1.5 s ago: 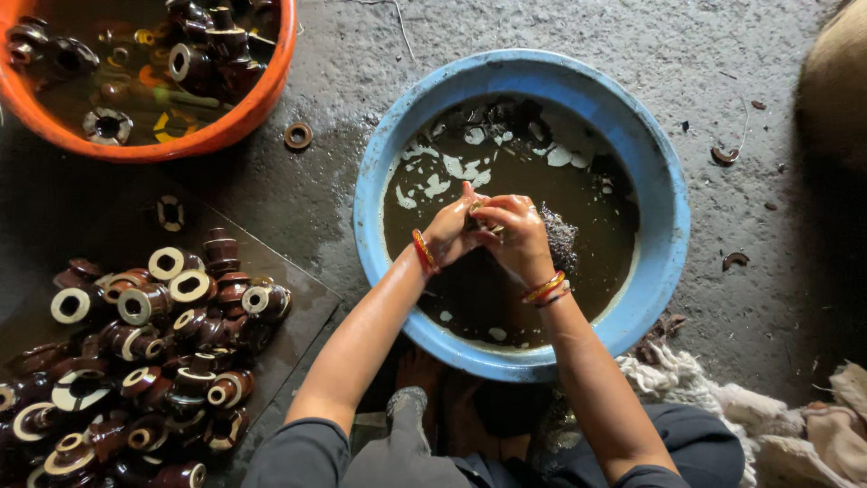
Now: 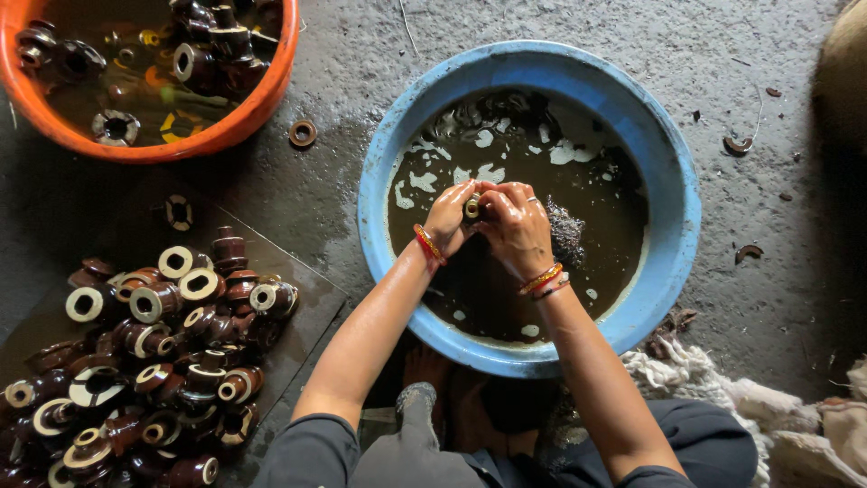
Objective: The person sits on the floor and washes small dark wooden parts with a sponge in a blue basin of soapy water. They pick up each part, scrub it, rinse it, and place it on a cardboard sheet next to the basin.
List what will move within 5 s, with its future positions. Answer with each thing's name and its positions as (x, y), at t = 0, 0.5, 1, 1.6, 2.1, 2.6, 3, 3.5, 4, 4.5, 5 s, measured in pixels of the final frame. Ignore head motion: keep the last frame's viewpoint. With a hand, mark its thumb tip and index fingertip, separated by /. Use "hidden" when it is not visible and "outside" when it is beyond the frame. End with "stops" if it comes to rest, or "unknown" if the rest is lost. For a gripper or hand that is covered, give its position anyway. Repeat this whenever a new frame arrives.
left hand: (472, 182)/(490, 188) (469, 179)/(487, 183) (473, 177)/(487, 184) (471, 181)/(485, 184) (472, 178)/(484, 181) (470, 179)/(485, 192) (476, 182)/(484, 195) (470, 178)/(479, 191) (451, 181)/(471, 188) (466, 179)/(487, 187) (468, 183)/(487, 190)
right hand: (481, 228)/(486, 206) (480, 223)/(485, 197) (479, 221)/(492, 209) (479, 220)/(487, 197) (479, 217)/(495, 202) (476, 224)/(487, 196) (479, 223)/(490, 206) (482, 219)/(487, 199) (484, 212)/(489, 192) (472, 223)/(472, 195) (471, 225)/(474, 206)

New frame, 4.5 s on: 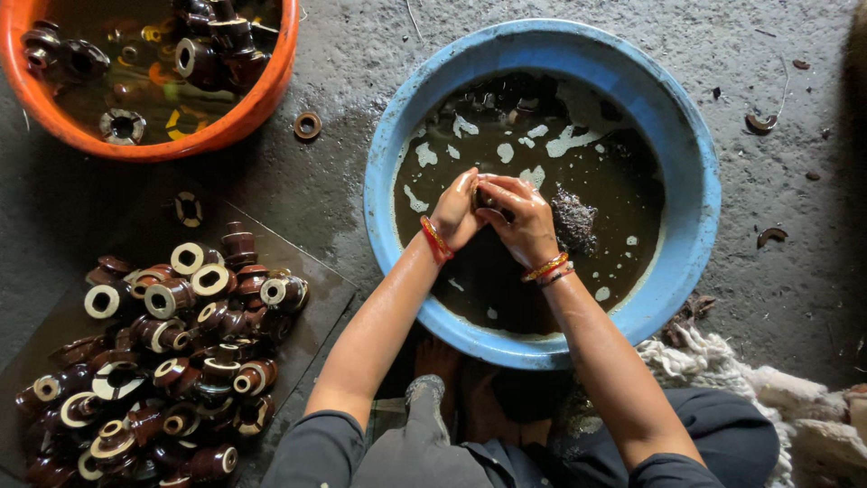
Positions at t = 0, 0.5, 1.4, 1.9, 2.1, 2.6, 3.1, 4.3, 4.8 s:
left hand: (474, 167)/(495, 175) (475, 171)/(495, 179) (473, 170)/(492, 178) (478, 176)/(500, 186) (475, 166)/(497, 176) (481, 174)/(500, 186) (477, 172)/(496, 179) (474, 182)/(485, 191) (486, 178)/(488, 186)
right hand: (480, 213)/(479, 185) (479, 215)/(482, 196) (478, 211)/(480, 190) (484, 213)/(484, 206) (479, 211)/(484, 194) (490, 209)/(483, 200) (483, 215)/(484, 204) (476, 218)/(483, 198) (515, 182)/(528, 163)

